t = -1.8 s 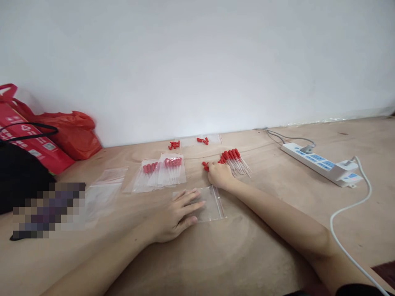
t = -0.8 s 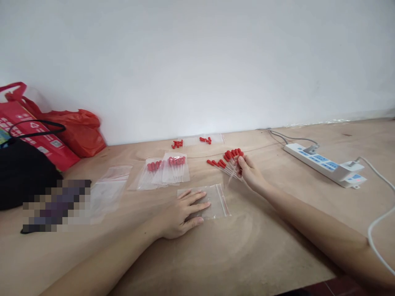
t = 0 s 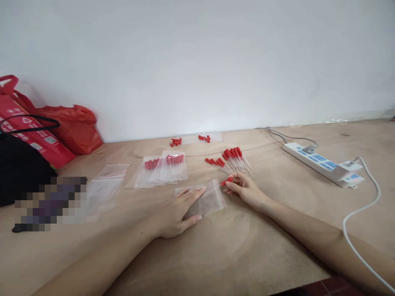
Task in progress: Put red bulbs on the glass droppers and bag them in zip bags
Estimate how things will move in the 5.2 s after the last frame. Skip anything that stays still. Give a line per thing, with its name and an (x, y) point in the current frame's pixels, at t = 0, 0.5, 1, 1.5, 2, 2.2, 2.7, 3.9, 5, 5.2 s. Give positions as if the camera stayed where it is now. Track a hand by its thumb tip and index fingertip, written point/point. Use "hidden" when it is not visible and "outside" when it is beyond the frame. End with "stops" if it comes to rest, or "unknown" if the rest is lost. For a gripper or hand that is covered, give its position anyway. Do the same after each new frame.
clear zip bag: (202, 200) (200, 199) (210, 200) stops
glass dropper with red bulb: (223, 183) (216, 194) (215, 197) (213, 203) stops
glass dropper with red bulb: (214, 164) (214, 164) (214, 164) (214, 164) (213, 163) (214, 155) (241, 173) (212, 199) stops
glass dropper with red bulb: (219, 166) (219, 166) (219, 166) (219, 166) (219, 166) (219, 166) (219, 166) (219, 166) (237, 174) (226, 182)
left hand: (200, 218)/(206, 189) (200, 217)/(204, 187) (197, 216)/(203, 194) (196, 217)/(195, 210) (196, 218)/(202, 204) (196, 219)/(203, 202) (196, 218)/(204, 199) (197, 218)/(205, 200) (197, 217)/(205, 199) (197, 217)/(204, 193)
right hand: (226, 182)/(231, 181) (223, 197)/(225, 192) (229, 193)/(228, 194) (226, 185)/(226, 185) (206, 161)/(208, 159) (210, 153)/(212, 153) (248, 158)/(252, 160) (224, 172)/(223, 173) (245, 162)/(246, 168) (236, 171)/(237, 174)

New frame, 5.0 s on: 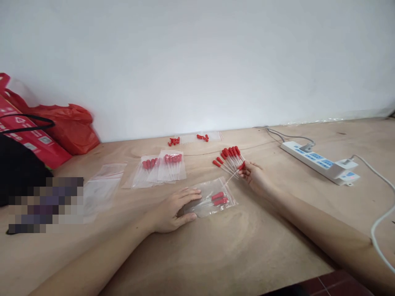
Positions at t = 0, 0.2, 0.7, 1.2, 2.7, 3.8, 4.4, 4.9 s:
glass dropper with red bulb: (235, 173) (224, 181) (210, 194) (207, 192) stops
glass dropper with red bulb: (222, 168) (222, 168) (222, 168) (220, 164) (210, 191) (205, 189) stops
glass dropper with red bulb: hidden hidden hidden hidden (225, 164) (224, 163) (232, 162) (235, 170)
right hand: (243, 161)/(244, 167) (234, 170)/(235, 173) (223, 188)/(221, 192) (215, 163)/(215, 162) (222, 191)/(221, 192) (222, 162)/(224, 162) (229, 158)/(231, 157) (236, 165)/(242, 161)

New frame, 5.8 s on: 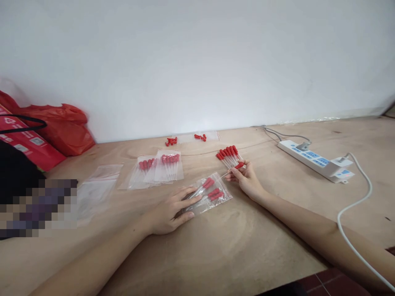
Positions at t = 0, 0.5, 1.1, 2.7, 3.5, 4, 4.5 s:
clear zip bag: (206, 194) (205, 194) (205, 195) (193, 186) (184, 169) stops
clear zip bag: hidden hidden hidden (87, 201) (87, 201) (87, 198) (149, 178)
glass dropper with red bulb: (232, 171) (231, 173) (207, 192) hidden hidden hidden hidden
left hand: (191, 214)/(202, 198) (192, 214)/(202, 195) (192, 214)/(202, 195) (200, 168)/(193, 163) (144, 168)/(140, 161) (102, 193)/(99, 199) (147, 191)/(159, 185)
right hand: (232, 168)/(239, 165) (229, 169)/(236, 167) (216, 188)/(218, 187) (220, 181)/(218, 178) stops

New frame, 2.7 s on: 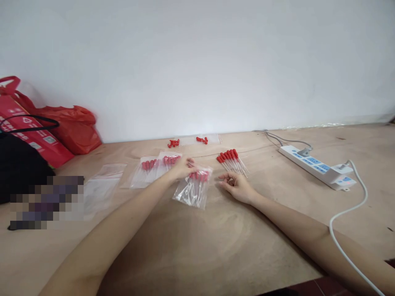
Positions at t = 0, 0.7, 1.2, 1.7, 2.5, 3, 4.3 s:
clear zip bag: (193, 187) (185, 170) stops
clear zip bag: (94, 197) (94, 197) (93, 194) (151, 177) (185, 188) (201, 194) (205, 192)
left hand: (200, 170)/(194, 164) (147, 168)/(144, 161) (106, 190)/(103, 196) (149, 190)/(160, 184) unknown
right hand: (219, 184)/(218, 180) (218, 186)/(217, 182) (219, 186)/(217, 182) (220, 186)/(218, 183) (220, 187)/(226, 196) (222, 184)/(223, 192) (225, 161)/(226, 162)

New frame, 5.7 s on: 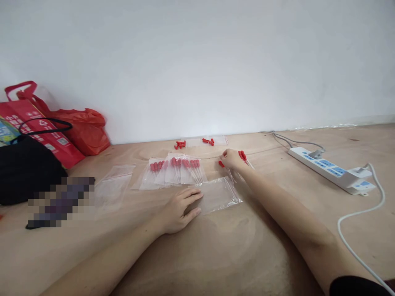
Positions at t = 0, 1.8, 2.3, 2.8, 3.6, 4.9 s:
glass dropper with red bulb: (228, 164) (219, 198) stops
glass dropper with red bulb: (226, 169) (230, 165) (234, 176) (215, 194) stops
glass dropper with red bulb: hidden hidden hidden hidden (248, 159) (238, 174)
left hand: (199, 210)/(206, 197) (198, 209)/(197, 206) (198, 208)/(200, 196) (199, 208)/(203, 197) (198, 209)/(199, 203) (198, 208)/(201, 191)
right hand: (223, 157)/(223, 157) (229, 157)/(229, 153) (237, 172)/(242, 170) (227, 182)/(228, 186) (239, 150)/(241, 150) (241, 167)/(248, 169)

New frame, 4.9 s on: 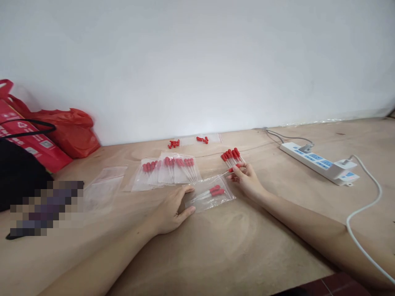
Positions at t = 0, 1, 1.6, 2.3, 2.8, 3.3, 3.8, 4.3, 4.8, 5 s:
glass dropper with red bulb: (230, 171) (208, 190) stops
glass dropper with red bulb: (240, 159) (240, 159) (242, 155) (232, 169) (215, 183) (207, 188) stops
glass dropper with red bulb: hidden hidden hidden (242, 160) (242, 160) (242, 160) (240, 159) (239, 159) (231, 172) (222, 179)
left hand: (192, 208)/(194, 190) (193, 208)/(197, 193) (193, 208)/(195, 200) (193, 208)/(195, 198) (193, 208)/(196, 191) (193, 207)/(197, 193) (193, 208)/(200, 197) stops
right hand: (234, 164)/(241, 166) (223, 176)/(224, 176) (239, 152)/(243, 146) (233, 166)/(238, 164) (222, 180)/(223, 179) (218, 180)/(218, 185) (231, 161)/(235, 164) (236, 157)/(238, 154) (229, 169)/(236, 163) (225, 176)/(230, 173)

